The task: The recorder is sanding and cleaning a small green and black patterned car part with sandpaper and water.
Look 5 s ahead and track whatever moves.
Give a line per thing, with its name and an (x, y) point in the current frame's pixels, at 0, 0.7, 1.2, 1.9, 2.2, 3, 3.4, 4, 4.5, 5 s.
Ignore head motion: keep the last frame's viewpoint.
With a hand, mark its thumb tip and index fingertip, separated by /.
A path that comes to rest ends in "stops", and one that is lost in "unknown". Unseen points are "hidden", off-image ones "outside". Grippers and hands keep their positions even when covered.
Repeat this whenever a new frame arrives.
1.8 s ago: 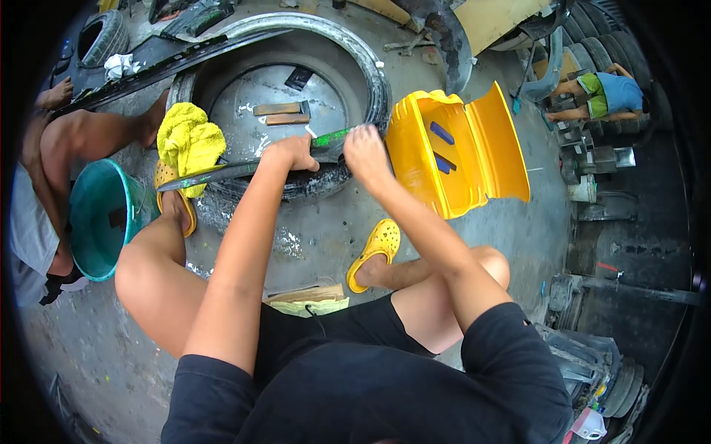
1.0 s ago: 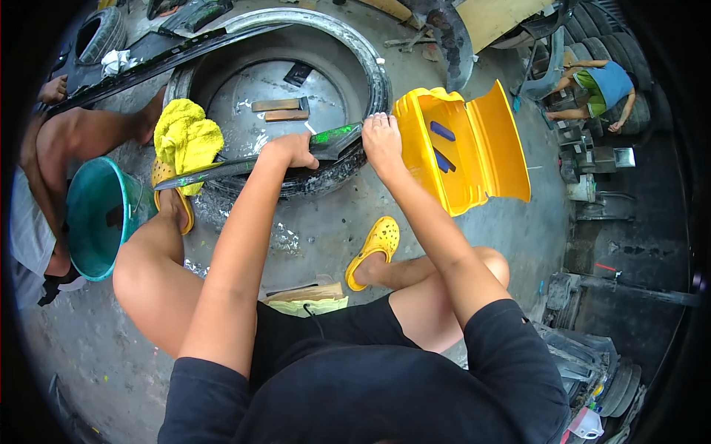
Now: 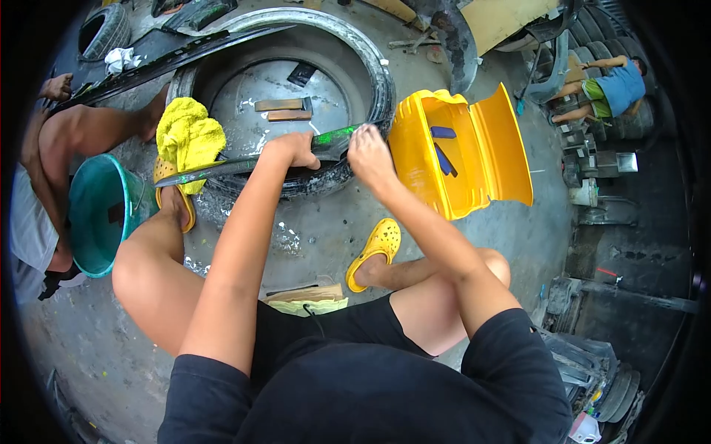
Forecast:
green and black patterned car part: (247, 165) (256, 160) (257, 165) (258, 161) (257, 162) (257, 160) (253, 162) (257, 162) (255, 165) (291, 150)
dark folded sandpaper: hidden hidden hidden hidden (362, 134) (357, 138) (354, 141) hidden hidden (387, 172)
left hand: (315, 166)/(307, 141) (319, 163)/(311, 138) (318, 166)/(311, 140) (320, 167)/(313, 142) (318, 166)/(313, 141) (320, 164)/(313, 137) (316, 166)/(310, 138) (318, 165)/(311, 138) (332, 170)/(316, 132) (334, 142)/(308, 125)
right hand: (363, 140)/(368, 123) (373, 128)/(373, 112) (358, 151)/(359, 132) (365, 144)/(365, 128) (353, 156)/(352, 137) (362, 143)/(357, 128) (350, 153)/(344, 139) (363, 145)/(362, 128) (396, 126)/(396, 116) (393, 167)/(384, 161)

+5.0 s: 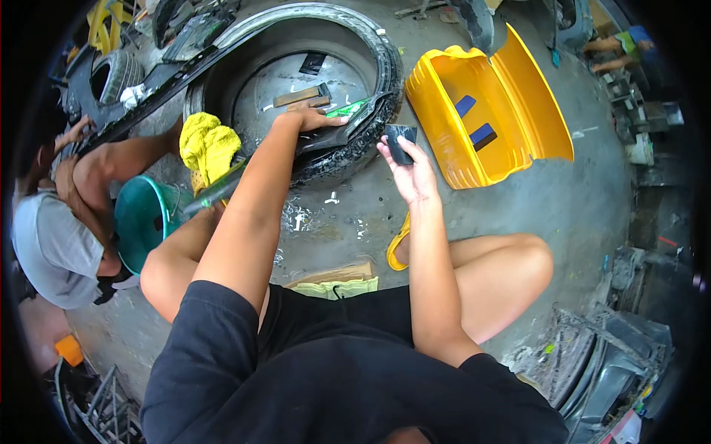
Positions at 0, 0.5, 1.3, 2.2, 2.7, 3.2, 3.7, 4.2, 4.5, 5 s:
green and black patterned car part: (309, 139) (317, 161) (336, 170) (341, 174) stops
dark folded sandpaper: (401, 143) (400, 153) (387, 148) (391, 153) (392, 160) (388, 160) (386, 154) (388, 156) (387, 169) (390, 162)
left hand: (346, 123)/(324, 112) (370, 117)/(338, 113) (370, 127)/(333, 130) (372, 129)/(336, 131) stops
right hand: (405, 136)/(397, 132) (396, 137)/(394, 139) (379, 139)/(384, 145) (377, 147)/(383, 149) (380, 151)/(385, 153) (376, 147)/(381, 151) (376, 144)/(382, 145) (380, 149)/(384, 152) (379, 154)/(382, 159) (382, 155)/(386, 158)

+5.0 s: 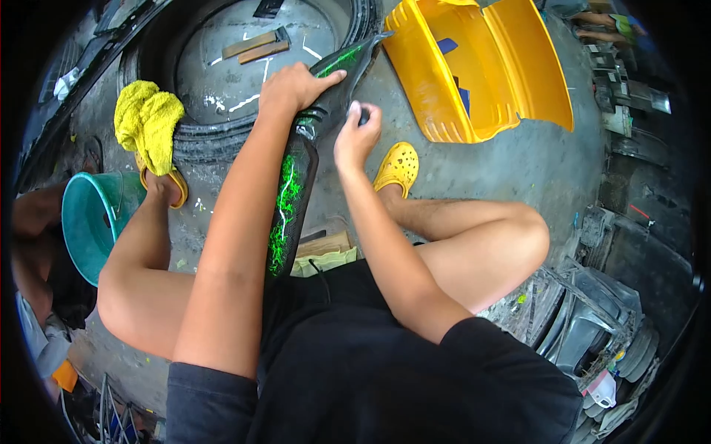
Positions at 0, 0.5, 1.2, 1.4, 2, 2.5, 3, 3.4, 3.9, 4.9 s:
dark folded sandpaper: (362, 115) (358, 98) (360, 113) (358, 102) (353, 110) (354, 99) (358, 111) (368, 83) (356, 103) (370, 73)
right hand: (353, 107)/(357, 111) (348, 97)/(354, 98) (346, 101)/(352, 101) (345, 98)/(351, 99) (342, 106)/(347, 108) (340, 98)/(346, 98) (347, 101)/(351, 101) (356, 79)/(362, 82) (349, 86)/(354, 88) (364, 59)/(370, 61)

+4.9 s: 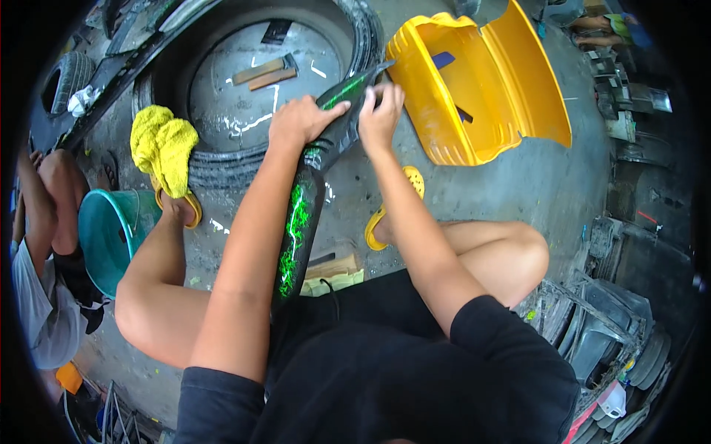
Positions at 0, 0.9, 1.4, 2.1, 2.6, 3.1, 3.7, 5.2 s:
green and black patterned car part: (311, 159) (311, 158) (312, 154) (306, 158) (300, 158) (294, 160) (292, 162) (298, 154)
dark folded sandpaper: (378, 97) (378, 97) (383, 115) (379, 114) (356, 124) (354, 135) (351, 135) (381, 77)
left hand: (350, 102)/(306, 105) (350, 103)/(308, 105) (351, 103)/(310, 107) (348, 102)/(304, 103) (338, 90)/(299, 97) (330, 90)/(294, 100) (327, 89)/(292, 100) (334, 88)/(301, 102)
right hand: (371, 83)/(377, 85) (368, 85)/(376, 88) (392, 94)/(390, 100) (382, 103)/(390, 105) (337, 130)/(349, 107) (339, 135)/(346, 113) (340, 137)/(343, 113) (363, 96)/(366, 69)

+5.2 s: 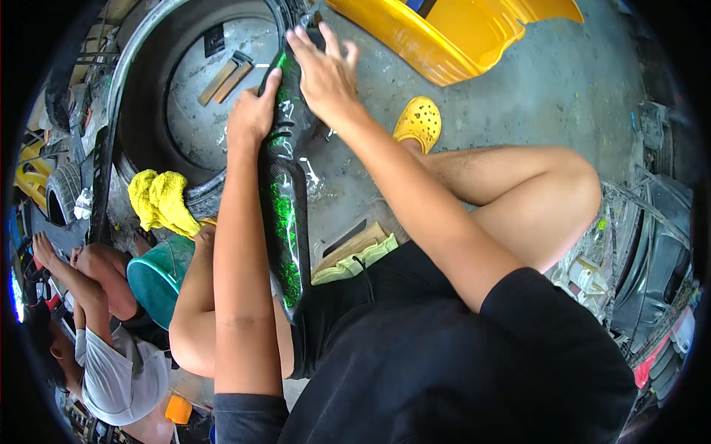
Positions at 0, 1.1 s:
dark folded sandpaper: (314, 39) (340, 79)
right hand: (309, 67)/(294, 41) (349, 60)/(345, 66)

